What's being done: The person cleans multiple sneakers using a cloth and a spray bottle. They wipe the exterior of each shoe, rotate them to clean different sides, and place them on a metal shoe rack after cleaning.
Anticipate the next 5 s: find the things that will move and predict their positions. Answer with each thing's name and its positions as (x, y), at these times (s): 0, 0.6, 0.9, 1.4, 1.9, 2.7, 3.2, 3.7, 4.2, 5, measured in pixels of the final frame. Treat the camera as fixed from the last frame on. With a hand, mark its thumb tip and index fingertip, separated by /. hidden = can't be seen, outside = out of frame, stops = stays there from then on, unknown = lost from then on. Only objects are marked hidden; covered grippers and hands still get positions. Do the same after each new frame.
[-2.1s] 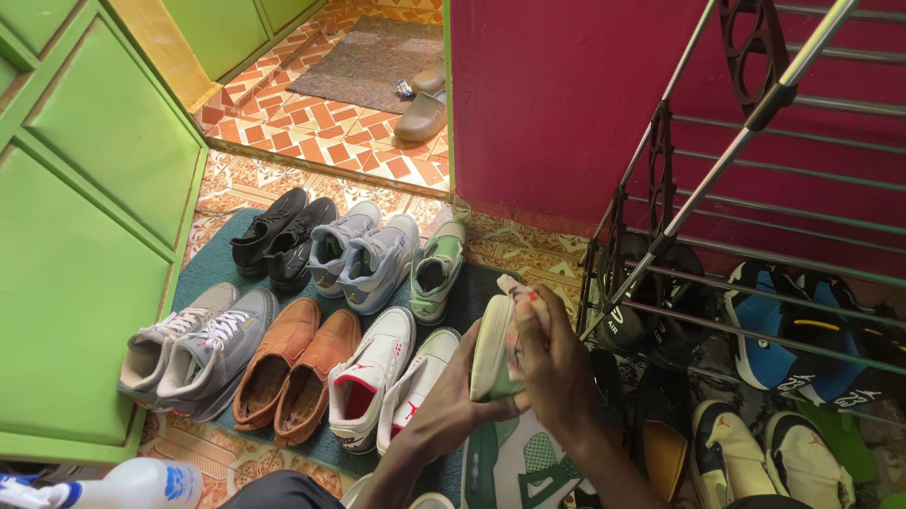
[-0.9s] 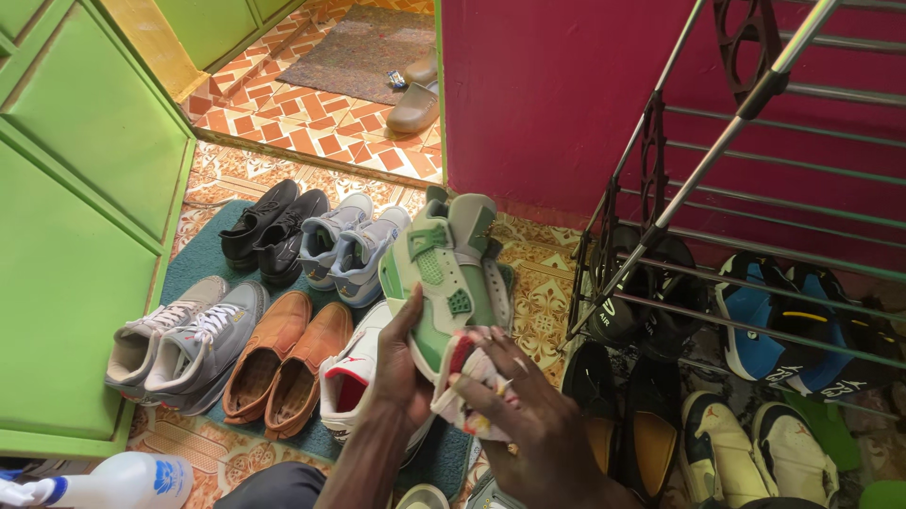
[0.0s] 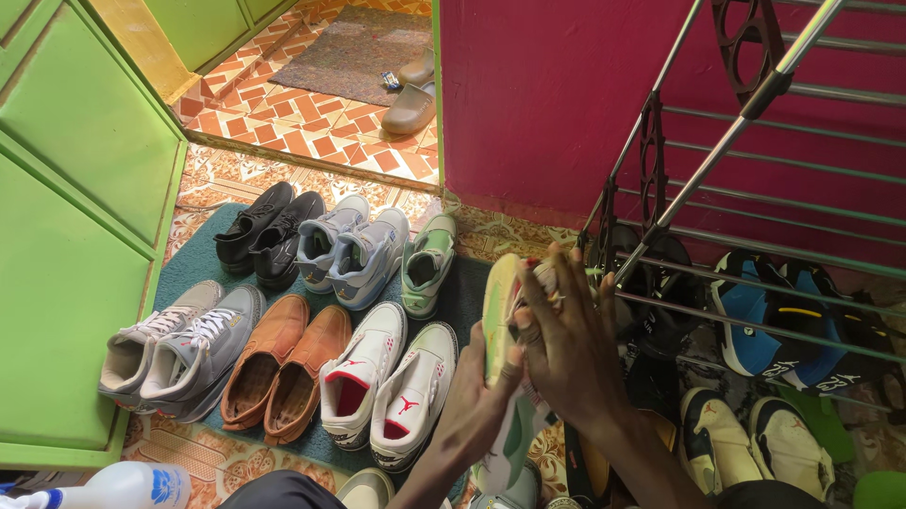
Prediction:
green and white sneaker: (505, 375) (499, 378) (479, 379) (480, 386) (502, 412) (502, 422) (518, 460) (535, 450) (473, 426) (460, 380)
patterned cleaning cloth: (545, 280) (555, 292) (510, 315) (511, 325) (558, 323) (554, 364) (538, 374) (551, 368) (479, 332) (538, 316)
left hand: (514, 353)/(480, 321) (521, 376)/(494, 337) (494, 366)/(470, 331) (499, 372)/(478, 344) (519, 372)/(501, 358) (522, 406)/(487, 350) (537, 430)/(506, 370) (529, 439)/(508, 354) (466, 345)/(457, 336) (413, 309)/(434, 328)
right hand: (524, 313)/(525, 264) (540, 322)/(539, 289) (519, 379)/(495, 330) (536, 374)/(499, 340) (600, 293)/(600, 255) (553, 342)/(557, 283) (533, 334)/(525, 308) (541, 337)/(518, 346) (490, 365)/(475, 314) (536, 348)/(539, 285)

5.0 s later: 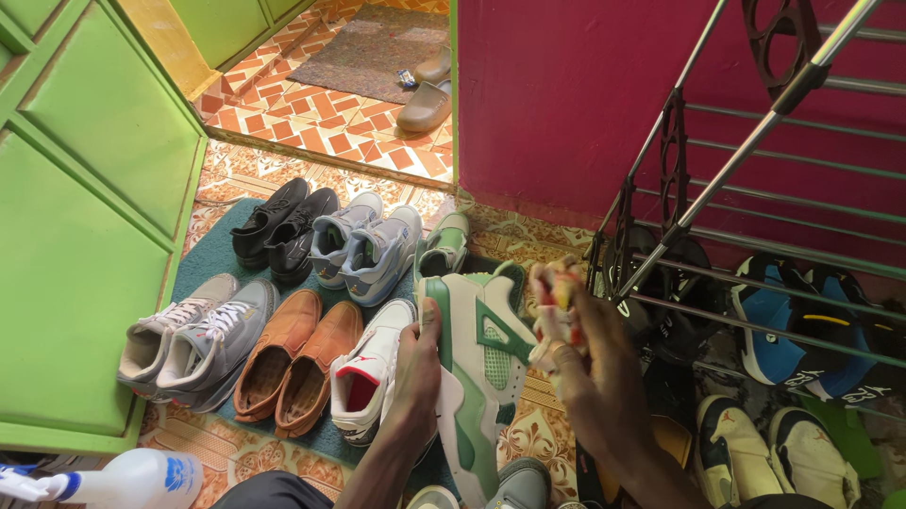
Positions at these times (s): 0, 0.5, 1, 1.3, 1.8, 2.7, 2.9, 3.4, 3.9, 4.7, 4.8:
green and white sneaker: (474, 375) (471, 405) (467, 379) (470, 403) (501, 395) (518, 417) (521, 421) (509, 433) (470, 380) (443, 348) (427, 340)
patterned cleaning cloth: (555, 311) (492, 326) (519, 373) (492, 378) (578, 327) (584, 302) (601, 313) (527, 335) (479, 413) (470, 395) (479, 399)
left hand: (429, 302)/(448, 322) (459, 319)/(445, 328) (436, 305)/(439, 323) (471, 324)/(460, 330) (496, 340)/(478, 330) (501, 349)/(500, 344) (499, 348)/(506, 353) (493, 362)/(500, 368) (430, 311)/(460, 343) (377, 299)/(429, 297) (355, 294)/(403, 284)
right hand: (553, 343)/(556, 281) (492, 371)/(484, 343) (517, 372)/(522, 308) (486, 383)/(493, 365) (589, 294)/(598, 273) (570, 303)/(589, 265) (600, 300)/(619, 272) (536, 332)/(538, 297) (479, 432)/(483, 407) (468, 408)/(473, 377) (481, 410)/(485, 387)

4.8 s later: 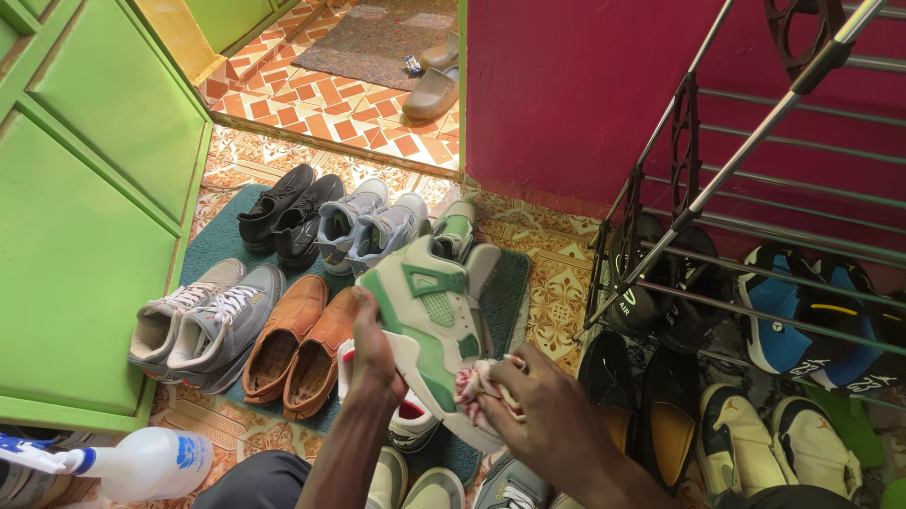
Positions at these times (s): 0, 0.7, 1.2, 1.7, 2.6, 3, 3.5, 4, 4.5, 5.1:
green and white sneaker: (432, 332) (429, 323) (426, 313) (432, 316) (457, 294) (471, 304) (482, 314) (501, 313) (498, 314) (464, 294)
patterned cleaning cloth: (484, 390) (489, 370) (534, 349) (518, 360) (533, 340) (519, 359) (501, 379) (553, 337) (512, 377) (550, 350)
left hand: (360, 286)/(407, 276) (348, 291)/(396, 272) (330, 287)/(383, 267) (344, 283)/(394, 264) (388, 290)/(448, 275) (421, 300)/(491, 301) (427, 313)/(476, 302) (455, 316)/(502, 310) (449, 321)/(497, 316) (405, 298)/(448, 283)
right hand: (486, 401)/(490, 379) (477, 380)/(493, 342) (530, 350)/(520, 342) (491, 368)/(499, 380) (528, 353)/(528, 336) (505, 364)/(509, 346) (494, 393)/(496, 380) (535, 337)/(527, 323) (498, 379)/(498, 372) (535, 353)/(526, 349)

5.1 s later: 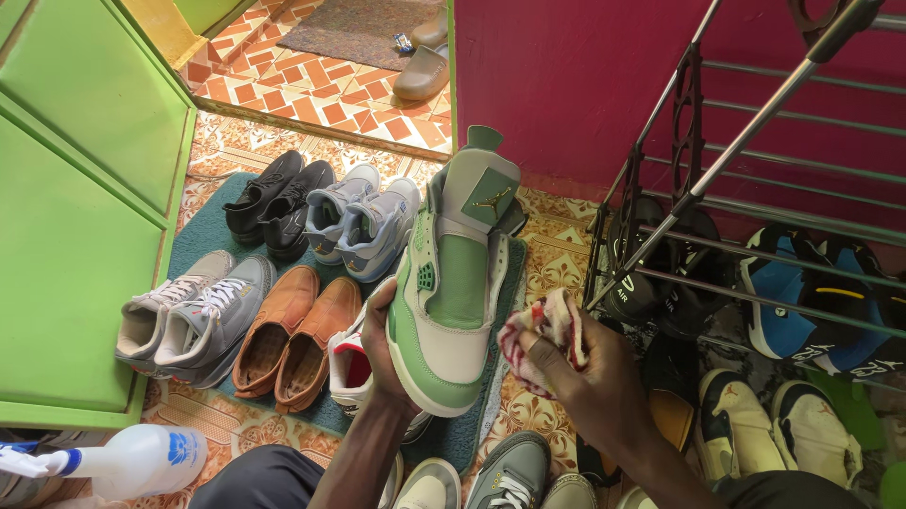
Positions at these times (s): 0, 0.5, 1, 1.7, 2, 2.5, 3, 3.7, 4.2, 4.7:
green and white sneaker: (453, 280) (458, 284) (467, 289) (460, 289) (464, 294) (462, 318) (474, 342) (465, 351) stops
patterned cleaning cloth: (542, 336) (543, 330) (553, 328) (545, 339) (540, 355) (529, 360) (551, 318) (553, 343) (590, 320) (587, 309)
left hand: (392, 285)/(437, 269) (397, 293)/(440, 278) (403, 297)/(438, 286) (395, 303)/(442, 285) (402, 298)/(453, 283) (414, 313)/(470, 311) (429, 330)/(490, 335) (437, 344)/(497, 352) (430, 344)/(485, 341) (428, 332)/(495, 335)
right hand: (527, 340)/(518, 335) (522, 334)/(533, 328) (530, 334)/(551, 338) (524, 356)/(541, 343) (531, 378)/(548, 363) (505, 370)/(507, 362) (526, 316)/(534, 311) (539, 339)/(540, 315) (586, 302)/(573, 322) (584, 333)/(570, 288)

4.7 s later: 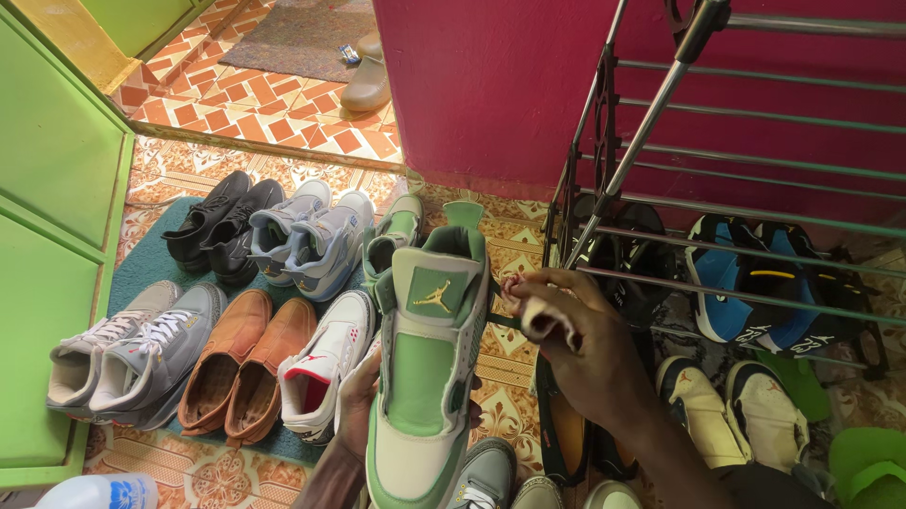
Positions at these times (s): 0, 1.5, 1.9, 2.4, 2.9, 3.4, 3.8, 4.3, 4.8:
green and white sneaker: (425, 365) (441, 350) (502, 385) (517, 376) (611, 332) (787, 226) outside outside outside
patterned cleaning cloth: (538, 311) (605, 357) (567, 321) (597, 324) (661, 308) (742, 287) (824, 266) (898, 95) (880, 131)
left hand: (382, 347)/(450, 344) (405, 341)/(435, 327) (448, 386)/(467, 367) (453, 367)/(482, 372) (501, 304)/(541, 326) (641, 159)/(729, 201) (805, 28)/(806, 98) outside/(824, 51) outside/(865, 31)
right hand: (537, 334)/(520, 291) (596, 321)/(587, 313) (569, 322)/(550, 294) (587, 335)/(576, 300) (686, 264)/(666, 250) (717, 206)/(706, 195) (787, 155)/(806, 144) outside (900, 54)/outside

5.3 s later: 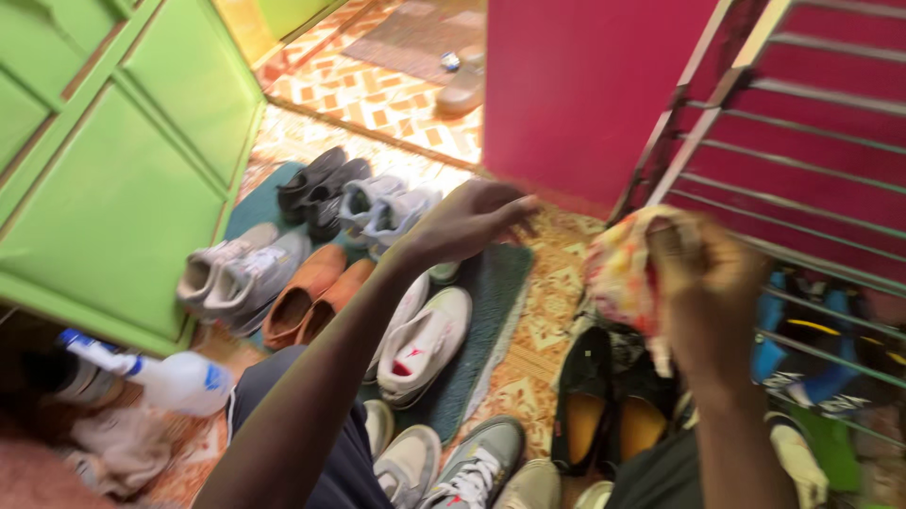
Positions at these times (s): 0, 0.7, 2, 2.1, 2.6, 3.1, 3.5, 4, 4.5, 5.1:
green and white sneaker: (444, 269) (443, 230) (431, 210) (426, 203) (430, 197) (436, 205) (429, 202) (452, 229) (433, 228) (451, 225)
patterned cleaning cloth: (633, 271) (441, 292) (554, 307) (540, 315) (527, 314) (568, 334) (548, 311) (564, 268) (472, 254) (484, 273)
left hand: (532, 202)/(535, 213) (397, 265)/(411, 273) (440, 253)/(465, 240) (439, 255)/(464, 238) (427, 255)/(463, 236) (394, 238)/(444, 232) (390, 221)/(449, 214) (435, 230)/(483, 243) (443, 248)/(486, 255) (451, 251)/(443, 256)
right hand: (661, 222)/(647, 222) (434, 270)/(450, 244) (556, 260)/(547, 250) (536, 275)/(533, 262) (526, 269)/(515, 263) (556, 282)/(540, 291) (551, 265)/(544, 244) (586, 226)/(576, 208) (461, 275)/(471, 243) (477, 308)/(480, 269)

